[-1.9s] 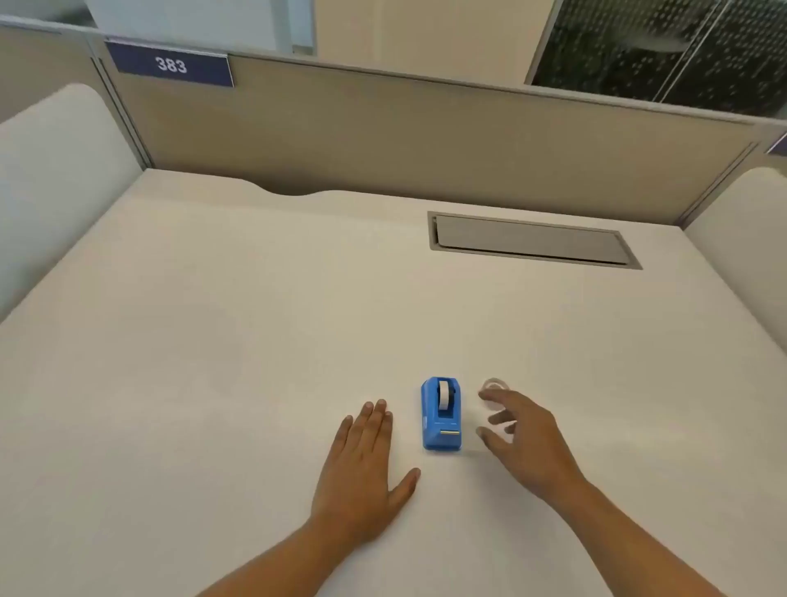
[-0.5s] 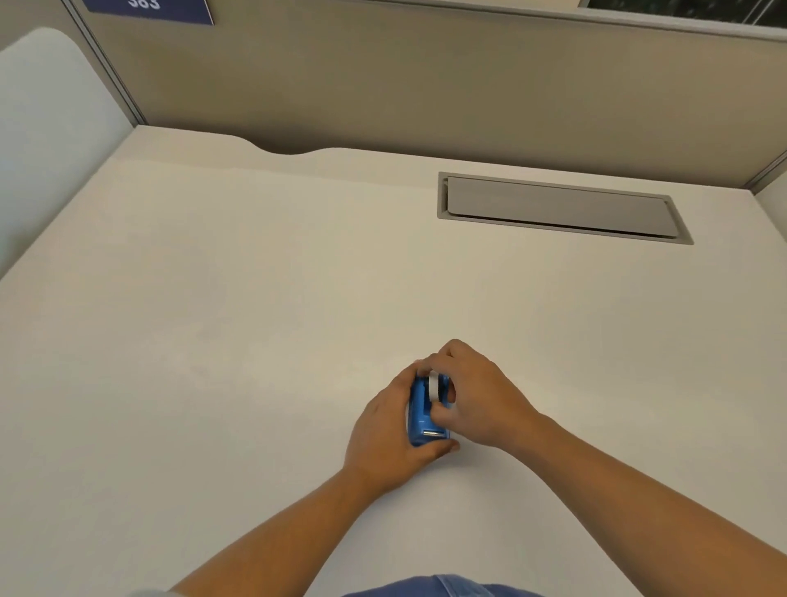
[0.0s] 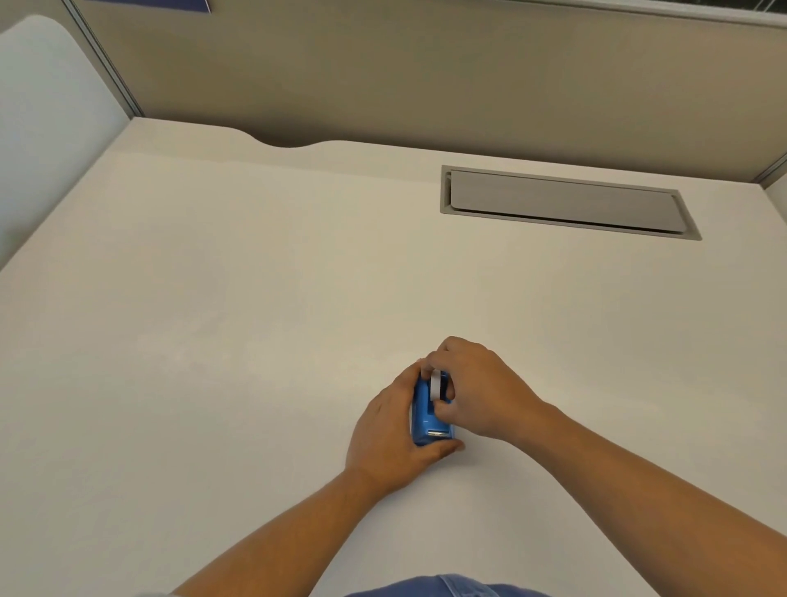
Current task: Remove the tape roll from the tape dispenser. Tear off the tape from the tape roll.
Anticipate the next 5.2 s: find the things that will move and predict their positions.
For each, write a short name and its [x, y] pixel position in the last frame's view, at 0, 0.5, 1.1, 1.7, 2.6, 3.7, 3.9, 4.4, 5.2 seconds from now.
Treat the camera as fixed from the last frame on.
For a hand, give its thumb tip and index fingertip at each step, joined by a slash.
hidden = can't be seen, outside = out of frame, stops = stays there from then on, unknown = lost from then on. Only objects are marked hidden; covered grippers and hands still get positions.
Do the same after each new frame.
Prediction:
white tape roll: [437, 385] [437, 386] [437, 387] [455, 394] [484, 496] [532, 547] [530, 545] [524, 551] [532, 466]
black tape spindle: [444, 386] [443, 387] [452, 390] [461, 393] [470, 477] [523, 508] [523, 509] [515, 507] [471, 480]
left hand: [468, 442]/[430, 364] [470, 445]/[432, 367] [471, 447]/[433, 371] [472, 458]/[425, 358] [495, 501]/[487, 461] [491, 526]/[491, 487] [494, 522]/[494, 492] [491, 505]/[494, 502] [452, 477]/[463, 485]
right hand: [438, 401]/[421, 379] [439, 403]/[421, 382] [437, 400]/[428, 382] [451, 408]/[444, 392] [466, 509]/[447, 435] [490, 550]/[500, 466] [490, 547]/[497, 465] [489, 552]/[490, 469] [502, 469]/[526, 424]

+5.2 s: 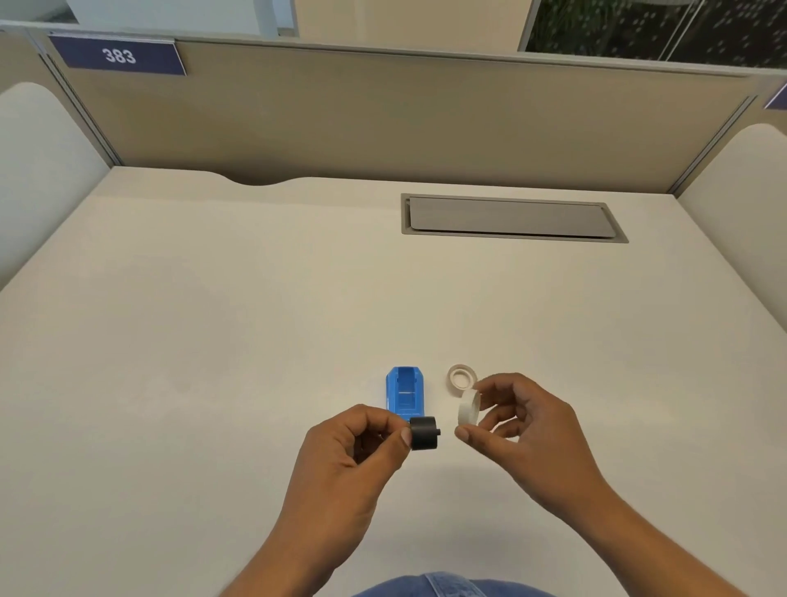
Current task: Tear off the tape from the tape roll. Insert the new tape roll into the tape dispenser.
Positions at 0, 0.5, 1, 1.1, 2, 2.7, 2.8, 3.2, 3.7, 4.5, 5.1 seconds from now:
white tape roll: [469, 411] [453, 417] [453, 410] stops
clear glossy tape roll: [461, 379] [461, 379] [461, 379] [461, 379] [462, 376] [453, 418] [452, 417] [442, 420] [430, 428] [426, 424] [425, 421]
black tape spindle: [423, 432] [418, 429] [417, 421] [414, 420] [408, 415] [412, 420] [413, 420] [423, 424] [437, 428] stops
left hand: [408, 433]/[416, 435] [404, 429]/[412, 433] [401, 421]/[409, 423] [397, 420]/[407, 422] [392, 417]/[401, 419] [393, 421]/[403, 422] [395, 420]/[405, 422] [408, 422]/[414, 428] stops
right hand: [456, 433]/[473, 392] [450, 434]/[468, 411] [442, 426]/[470, 409] [449, 404]/[469, 392] [460, 394]/[455, 358] [459, 450]/[457, 399] [459, 448]/[457, 396] [449, 454]/[446, 396] [438, 460]/[431, 401] [448, 437]/[443, 424] [441, 427]/[439, 421]

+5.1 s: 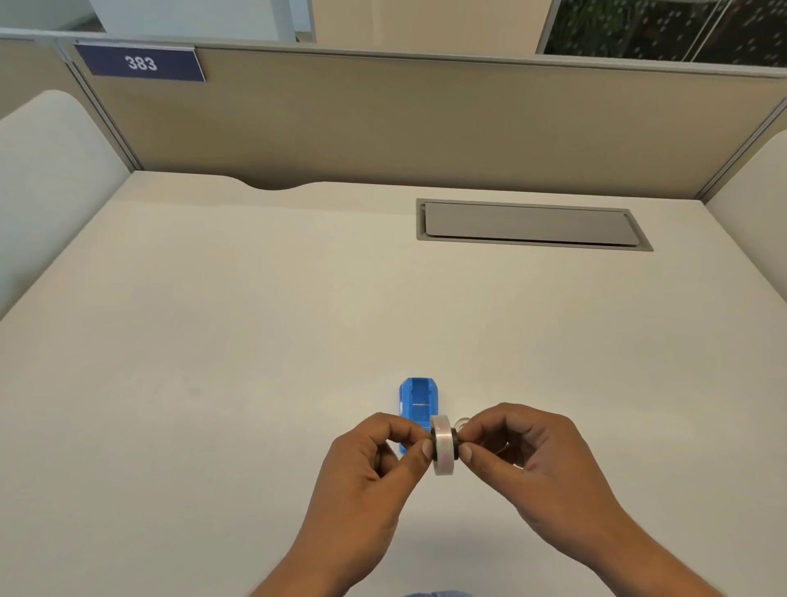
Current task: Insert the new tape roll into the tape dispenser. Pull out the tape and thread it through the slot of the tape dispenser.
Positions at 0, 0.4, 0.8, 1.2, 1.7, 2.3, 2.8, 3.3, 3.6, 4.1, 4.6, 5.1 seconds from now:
clear glossy tape roll: [443, 444] [434, 429] [423, 395] [422, 389] [421, 390] [419, 390] [419, 392] [421, 396] stops
black tape spindle: [450, 444] [441, 429] [429, 394] [427, 390] [427, 390] stops
left hand: [429, 440]/[431, 449] [416, 425]/[422, 427] [410, 389]/[416, 391] [408, 385]/[415, 384] [410, 385]/[412, 381] [434, 464]/[404, 370] [434, 445]/[407, 361] [427, 446]/[407, 368] [428, 447]/[406, 368] [423, 433]/[408, 366] [398, 406]/[415, 395] [388, 384]/[412, 388]
right hand: [458, 449]/[456, 442] [448, 434]/[446, 433] [437, 399]/[434, 395] [435, 395]/[431, 390] [435, 394]/[432, 389] [425, 414]/[424, 371] [417, 401]/[410, 374] [419, 406]/[412, 384] [419, 406]/[412, 382] [416, 409]/[413, 380] [415, 401]/[410, 385] [415, 404]/[414, 392]

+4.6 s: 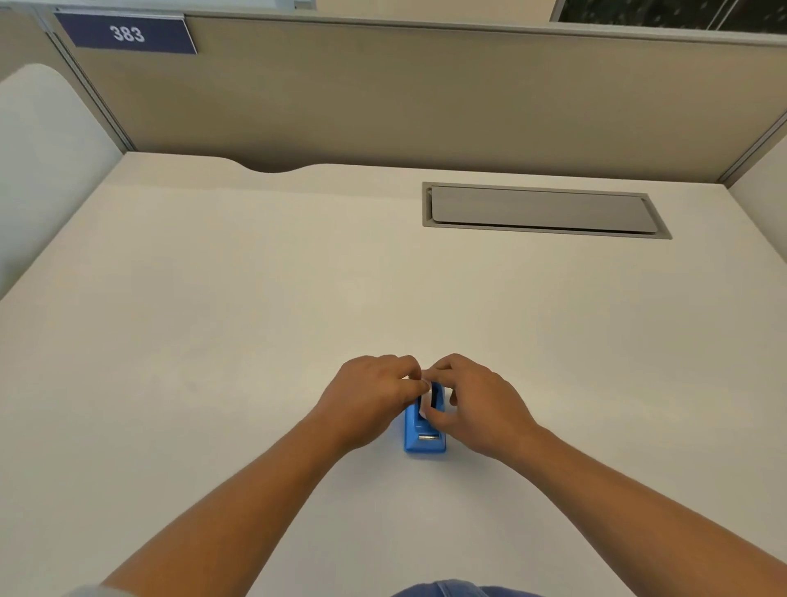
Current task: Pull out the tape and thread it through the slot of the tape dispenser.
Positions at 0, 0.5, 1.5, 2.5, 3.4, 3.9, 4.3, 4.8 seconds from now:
left hand: [403, 404]/[421, 392] [393, 381]/[418, 386] [425, 387]/[429, 369] [397, 412]/[415, 400] [398, 399]/[407, 389] [391, 383]/[402, 385] [420, 381]/[421, 376] [419, 384]/[419, 383]

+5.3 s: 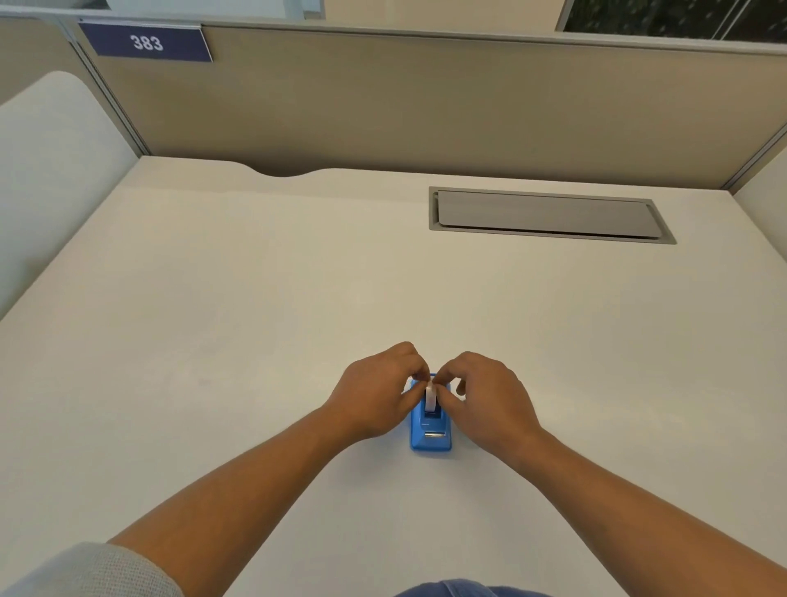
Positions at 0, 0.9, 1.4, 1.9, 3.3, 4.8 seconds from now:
left hand: [425, 378]/[427, 375] [427, 444]/[423, 360] [429, 444]/[422, 363] stops
right hand: [434, 382]/[433, 382] [443, 410]/[436, 412] [444, 437]/[447, 444] [443, 460]/[449, 460] [436, 449]/[439, 447] [437, 440]/[446, 422]

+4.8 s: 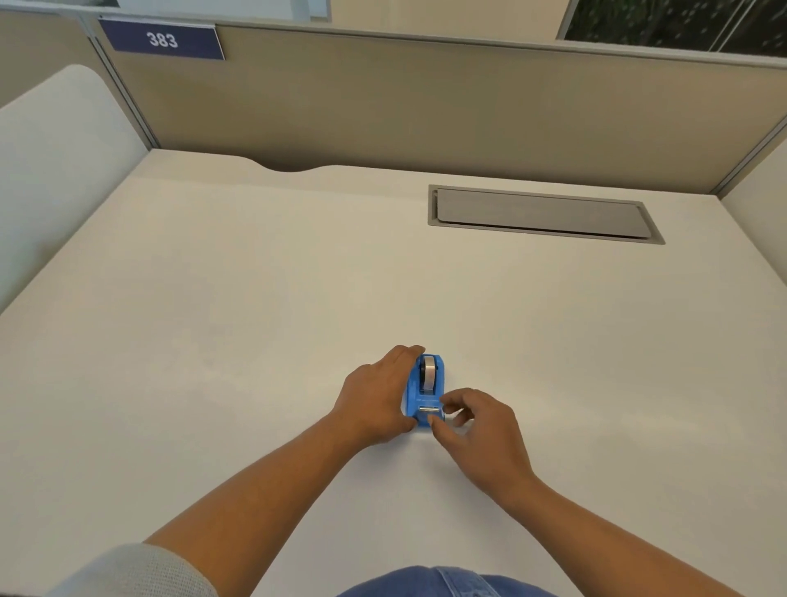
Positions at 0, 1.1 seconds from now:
right hand: [431, 418]/[439, 401] [429, 436]/[444, 417]

